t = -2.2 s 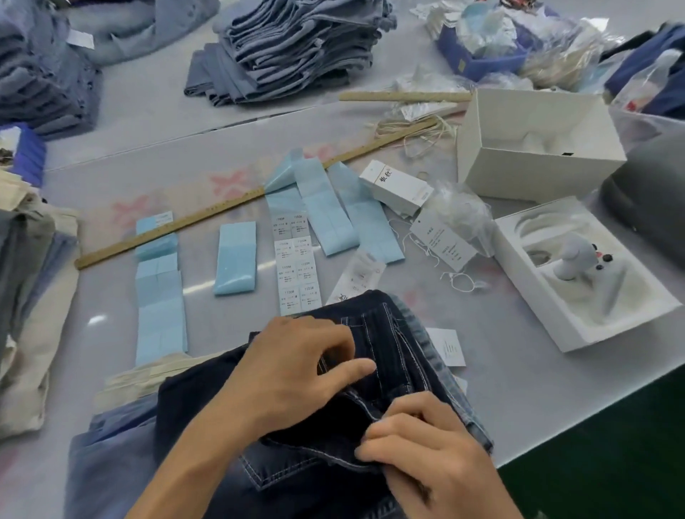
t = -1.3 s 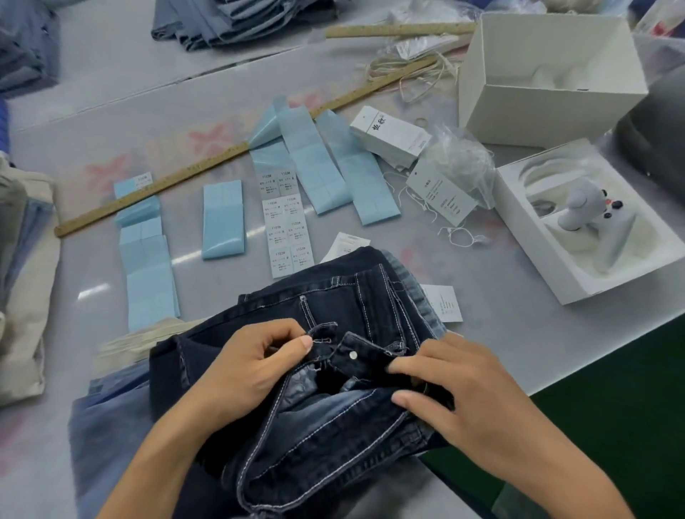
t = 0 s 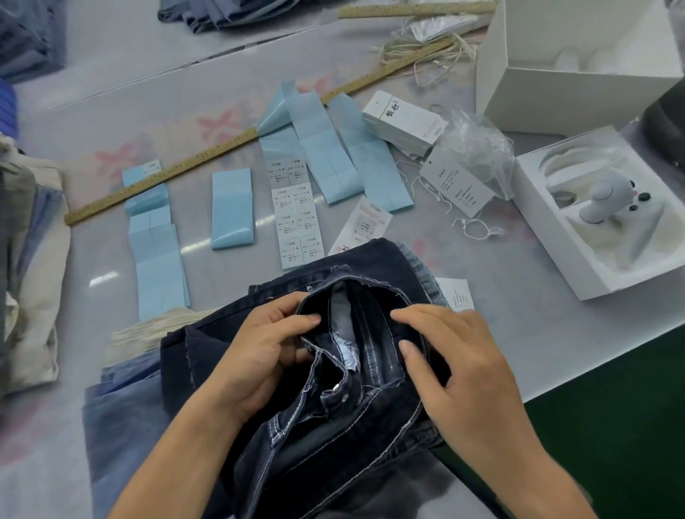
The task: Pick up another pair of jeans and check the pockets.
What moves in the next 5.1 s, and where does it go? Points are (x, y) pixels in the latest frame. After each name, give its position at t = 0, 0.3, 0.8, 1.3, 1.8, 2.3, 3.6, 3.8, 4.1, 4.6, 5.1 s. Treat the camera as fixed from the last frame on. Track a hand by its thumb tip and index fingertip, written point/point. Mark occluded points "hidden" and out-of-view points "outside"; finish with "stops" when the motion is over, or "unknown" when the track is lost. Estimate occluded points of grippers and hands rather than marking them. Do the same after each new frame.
dark navy jeans with white stitching: (316, 385) (314, 380) (313, 381) (335, 375) (321, 381) (327, 362) (339, 362) (338, 361) (323, 369) (322, 384) (336, 366)
left hand: (321, 323)/(334, 308) (319, 284)/(336, 296) (300, 267)/(321, 276) (347, 347)/(327, 339) (283, 314)/(287, 313) (225, 348)/(232, 373) (270, 313)/(271, 310) (269, 314)/(271, 312) (274, 422)/(301, 343) (259, 348)/(267, 329) (328, 271)/(326, 249)
right hand: (404, 346)/(393, 313) (362, 327)/(363, 286) (377, 299)/(365, 284) (404, 304)/(397, 285) (368, 460)/(355, 410) (252, 400)/(270, 409) (295, 402)/(300, 400) (298, 399)/(299, 402) (326, 446)/(324, 374) (326, 341)/(315, 272) (374, 297)/(398, 250)

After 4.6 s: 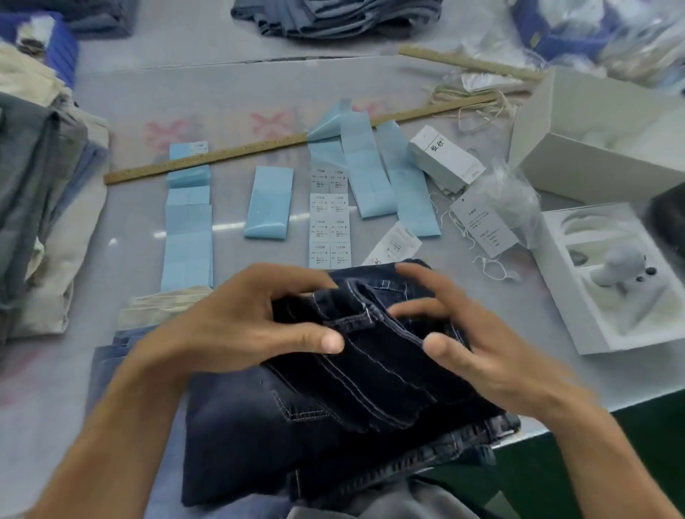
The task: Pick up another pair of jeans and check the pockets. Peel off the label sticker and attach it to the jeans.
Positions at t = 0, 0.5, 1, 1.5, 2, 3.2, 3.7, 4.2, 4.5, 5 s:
dark navy jeans with white stitching: (342, 385) (343, 375) (334, 371) (355, 338) stops
small white label sticker: (338, 181) (338, 181) (338, 181) (338, 181) (338, 181) (336, 179) (334, 178) (347, 149) (341, 175) (422, 187)
left hand: (348, 332)/(345, 317) (376, 278)/(368, 259) (309, 311)/(309, 286) (277, 258)/(281, 264) (296, 206)/(301, 206) (333, 170)/(335, 166) (328, 164)/(329, 166) (306, 177)/(306, 177) (325, 175)/(324, 170) (411, 192)/(412, 187)
right hand: (425, 334)/(389, 275) (431, 309)/(451, 272) (400, 329)/(406, 283) (328, 229)/(333, 222) (347, 198)/(348, 184) (343, 164)/(346, 158) (336, 166)/(340, 161) (345, 148)/(344, 145) (349, 183)/(350, 172) (431, 194)/(435, 186)

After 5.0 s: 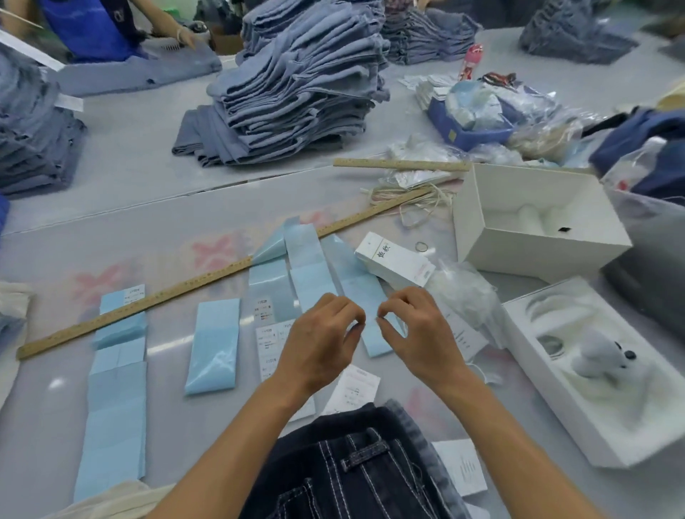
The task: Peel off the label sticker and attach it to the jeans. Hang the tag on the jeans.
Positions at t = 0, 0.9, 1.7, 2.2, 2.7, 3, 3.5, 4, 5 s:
small white label sticker: (370, 319) (477, 374) (467, 380) (311, 474) (335, 476) (325, 518) outside outside outside
white paper hang tag: (463, 336) (448, 325) (378, 340) (311, 444) (339, 452) (326, 495) outside outside outside
white tag string with plastic lock: (485, 376) (485, 376) (485, 376) (485, 376) (485, 376) (485, 376) (456, 367) (414, 350) outside
left hand: (359, 326)/(359, 322) (433, 325)/(422, 299) (363, 336)/(356, 317) (269, 427)/(268, 408) (329, 457)/(306, 425) (313, 504)/(290, 457) outside/(274, 486) outside/(265, 499) outside
right hand: (382, 322)/(384, 315) (486, 386)/(486, 388) (475, 406)/(475, 403) (325, 487)/(325, 497) (340, 480)/(371, 447) (335, 506)/(333, 511) (452, 376)/(455, 375) (418, 351)/(412, 343) outside

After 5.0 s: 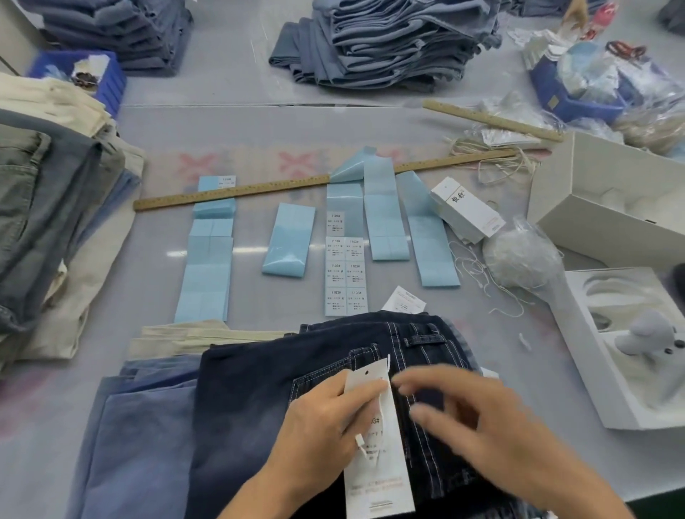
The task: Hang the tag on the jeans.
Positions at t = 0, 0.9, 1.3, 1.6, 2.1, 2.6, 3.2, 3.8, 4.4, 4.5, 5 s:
small white label sticker: (374, 437) (363, 419) (361, 406) (367, 393) (367, 403) (373, 407) (376, 416) (374, 424) (376, 416) (372, 408) (377, 422)
white paper hang tag: (375, 439) (364, 418) (360, 404) (368, 391) (371, 399) (376, 407) (376, 411) (379, 422) (379, 417) (374, 408) (379, 415)
white tag string with plastic lock: (364, 441) (354, 420) (348, 401) (359, 384) (362, 403) (367, 408) (366, 402) (357, 410) (365, 408) (355, 413) (367, 414)
left hand: (375, 403)/(392, 382) (356, 385)/(362, 358) (352, 374)/(359, 354) (347, 358)/(342, 334) (357, 365)/(355, 336) (364, 367)/(373, 339) (365, 370)/(366, 337) (358, 363)/(365, 342) (358, 355)/(361, 349) (362, 363)/(359, 354) (350, 339)/(358, 337)
right hand: (413, 410)/(395, 377) (374, 360)/(367, 353) (365, 360)/(365, 347) (380, 342)/(379, 341) (368, 355)/(368, 350) (374, 358)/(377, 362) (371, 359)/(368, 356) (363, 369)/(368, 375) (366, 363)/(365, 365) (365, 365)/(363, 364) (358, 359)/(360, 327)

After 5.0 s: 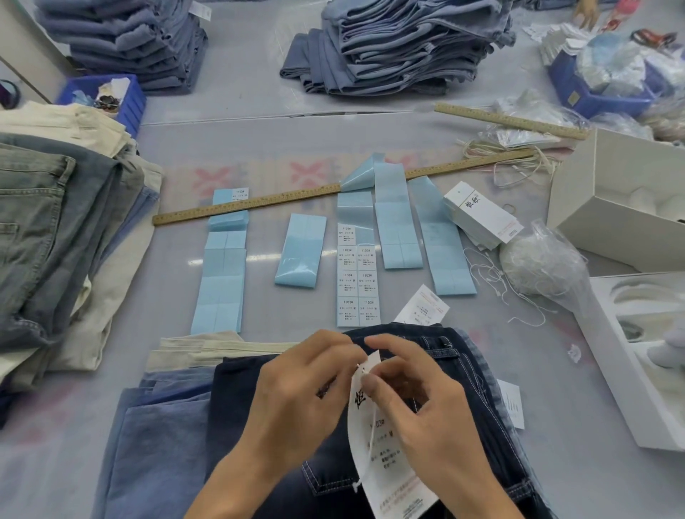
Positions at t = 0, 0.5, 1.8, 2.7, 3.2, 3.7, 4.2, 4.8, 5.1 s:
small white label sticker: (384, 444) hidden (460, 459) (460, 459) (453, 461) (446, 464) (450, 443) (443, 446) (444, 445)
white paper hang tag: (383, 441) (375, 442) (467, 450) (467, 450) (467, 450) (462, 454) (465, 434) (459, 437) (459, 436)
white tag string with plastic lock: (371, 439) (397, 470) (438, 438) (437, 442) (430, 370) (429, 368) (443, 345) (438, 343) (437, 344)
left hand: (357, 357)/(364, 356) (375, 355)/(371, 340) (425, 347)/(425, 346) (427, 360)/(424, 352) (421, 345)/(411, 344) (434, 339)/(432, 335) (432, 345)/(434, 341) (433, 337)/(434, 339) (436, 337)/(436, 339)
right hand: (364, 378)/(366, 346) (368, 379)/(354, 368) (430, 357)/(432, 360) (430, 358)/(428, 358) (412, 425)/(403, 410) (426, 393)/(419, 387) (459, 334)/(447, 320) (452, 341)/(440, 331) (445, 339)/(439, 334)

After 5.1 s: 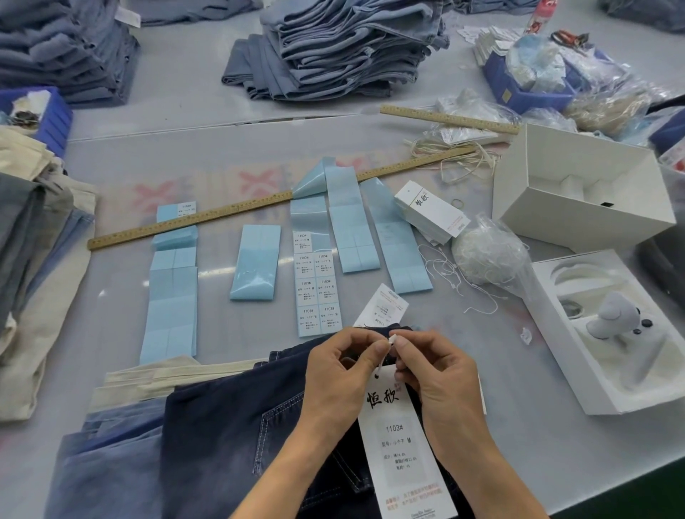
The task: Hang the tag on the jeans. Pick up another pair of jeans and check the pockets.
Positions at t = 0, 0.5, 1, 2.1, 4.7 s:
small white label sticker: (400, 448) (399, 448) (398, 448) (322, 454) hidden
white paper hang tag: (400, 444) (399, 443) (397, 446) (308, 464) hidden
white tag string with plastic lock: (387, 348) (390, 349) (392, 344) (361, 364) hidden
gray-green jeans: (17, 251) (17, 251) (17, 251) (17, 251) (326, 454)
left hand: (387, 340)/(388, 342) (388, 341)/(389, 346) (391, 344)/(390, 350) (313, 390)/(337, 356) (198, 441)/(196, 417)
right hand: (395, 342)/(390, 337) (401, 340)/(392, 338) (395, 342)/(388, 346) (400, 383)/(385, 357) (438, 461)/(441, 368)

